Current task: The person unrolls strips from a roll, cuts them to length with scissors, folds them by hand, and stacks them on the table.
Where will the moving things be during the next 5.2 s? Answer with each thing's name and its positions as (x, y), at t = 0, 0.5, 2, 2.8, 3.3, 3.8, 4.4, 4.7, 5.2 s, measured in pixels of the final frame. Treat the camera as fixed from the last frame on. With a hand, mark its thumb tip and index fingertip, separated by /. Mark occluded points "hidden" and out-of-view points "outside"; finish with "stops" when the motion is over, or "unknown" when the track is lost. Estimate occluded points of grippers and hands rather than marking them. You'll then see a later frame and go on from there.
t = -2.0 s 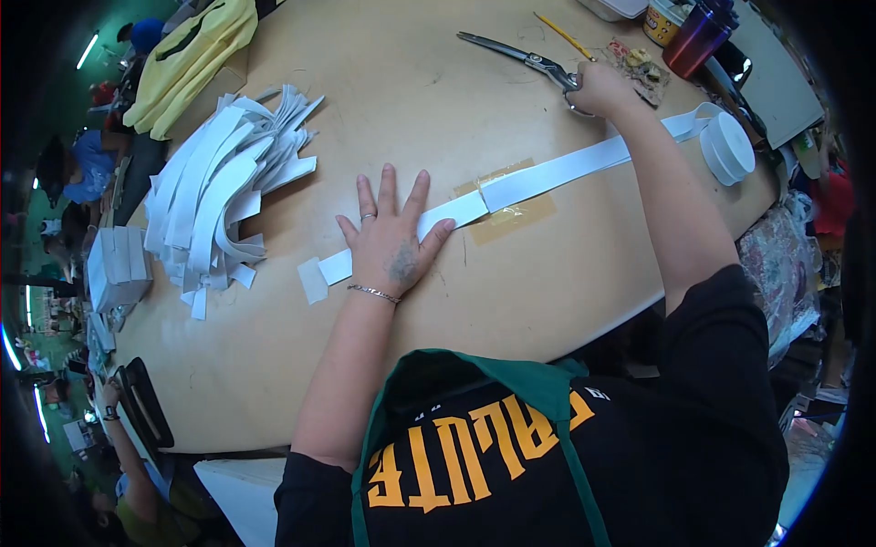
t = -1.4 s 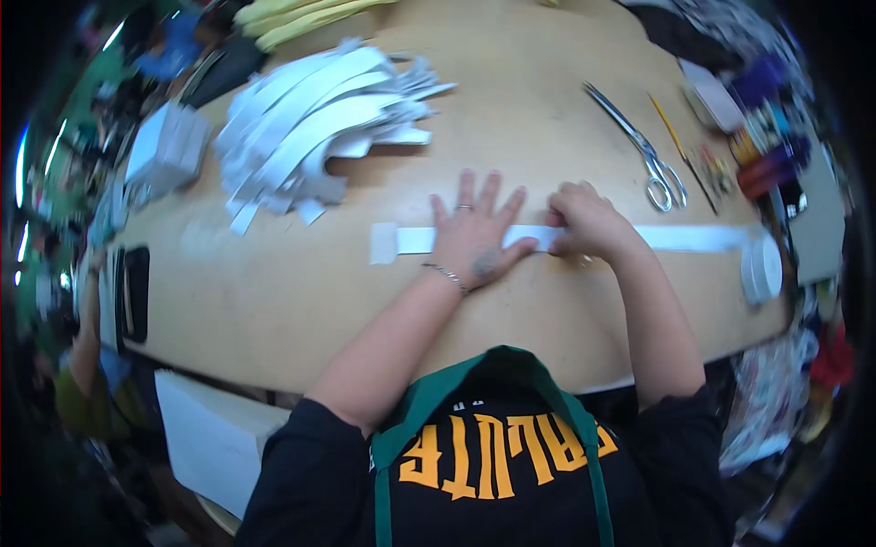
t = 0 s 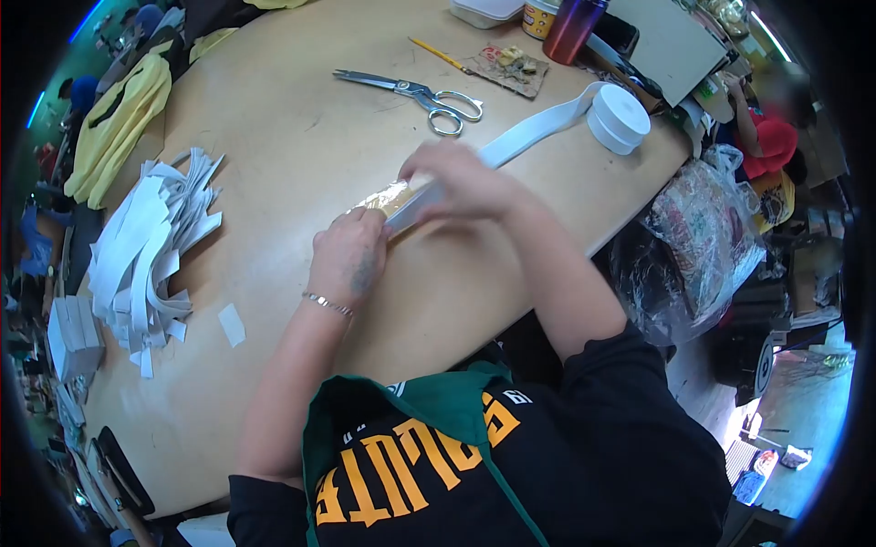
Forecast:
long white elastic band with roll: (504, 146) (446, 200) (440, 203) (402, 223) (369, 232) (340, 241) (331, 249) (331, 240) (323, 246)
left hand: (385, 232)/(377, 226) (311, 331)/(306, 329) (304, 318)/(299, 313) (286, 288)/(292, 287) (257, 300)/(264, 296) (216, 328)/(216, 322) (235, 311)/(244, 320) (226, 326)/(220, 325) (243, 331)/(232, 327)
right hand: (430, 196)/(415, 164) (570, 107)/(567, 79) (347, 283)/(330, 261) (315, 280)/(327, 275) (264, 295)/(264, 283) (247, 307)/(248, 298) (256, 324)/(241, 310) (259, 313)/(249, 302) (260, 317)/(250, 310)

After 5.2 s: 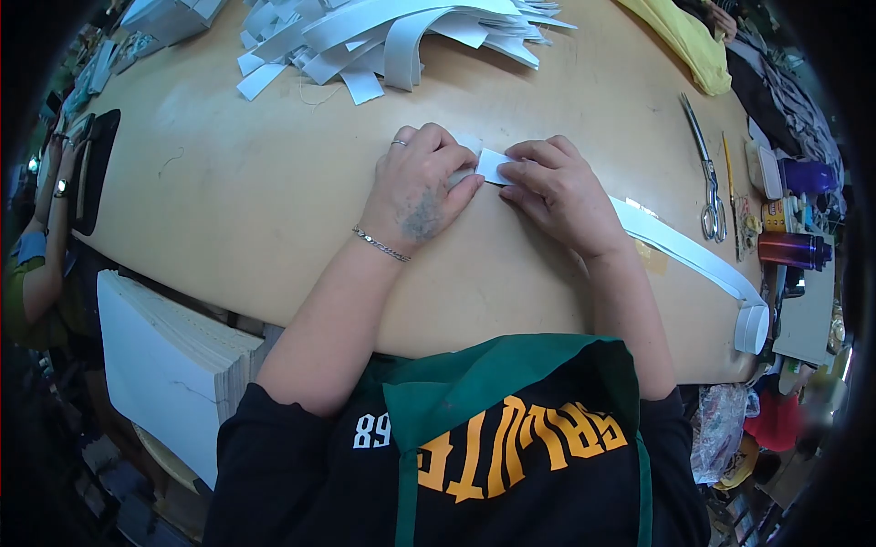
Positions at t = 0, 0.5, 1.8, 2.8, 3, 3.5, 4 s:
long white elastic band with roll: (627, 216) (627, 216) (625, 215) (671, 243) stops
left hand: (472, 180)/(466, 163) (472, 182)/(466, 171) (473, 178)/(473, 171) (500, 202)/(535, 186) (505, 206)/(539, 190) (507, 204)/(537, 192) (607, 195)/(615, 157)
right hand: (512, 193)/(511, 175) (508, 191)/(500, 169) (502, 189)/(497, 167) (622, 237)/(620, 224) (608, 245)/(609, 223) (577, 244)/(604, 227) (576, 244)/(608, 221)

